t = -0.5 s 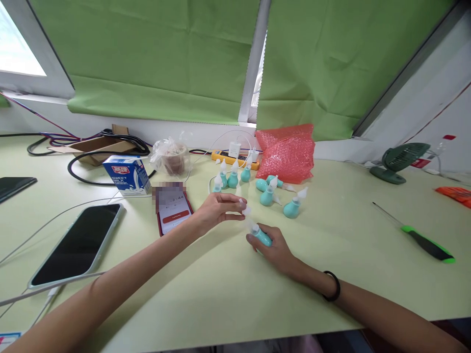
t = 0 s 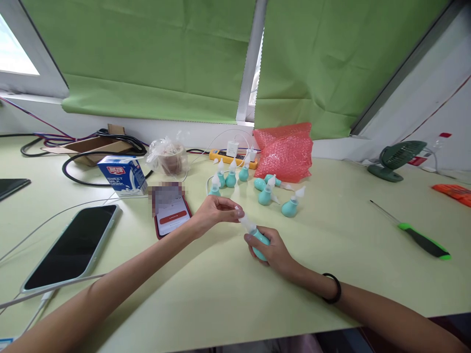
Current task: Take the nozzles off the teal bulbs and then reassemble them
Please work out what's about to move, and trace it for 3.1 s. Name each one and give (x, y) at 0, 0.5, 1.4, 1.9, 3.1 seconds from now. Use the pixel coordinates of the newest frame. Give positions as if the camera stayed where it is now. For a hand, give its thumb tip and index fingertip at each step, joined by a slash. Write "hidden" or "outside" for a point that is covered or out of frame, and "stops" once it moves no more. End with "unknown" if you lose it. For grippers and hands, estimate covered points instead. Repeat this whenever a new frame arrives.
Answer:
teal bulb with clear collar: (258, 243) (259, 246) (260, 244) (258, 242) (237, 189)
small translucent white nozzle piece: (240, 213) (243, 214) (243, 220) (253, 215) hidden
left hand: (245, 214)/(243, 213) (246, 211)/(248, 213) (243, 217)/(249, 226) (259, 216)/(261, 217) (253, 248)/(262, 236)
right hand: (244, 237)/(255, 249) (247, 230)/(254, 245) (243, 237)/(256, 249) (241, 238)/(249, 240) (234, 182)/(236, 176)

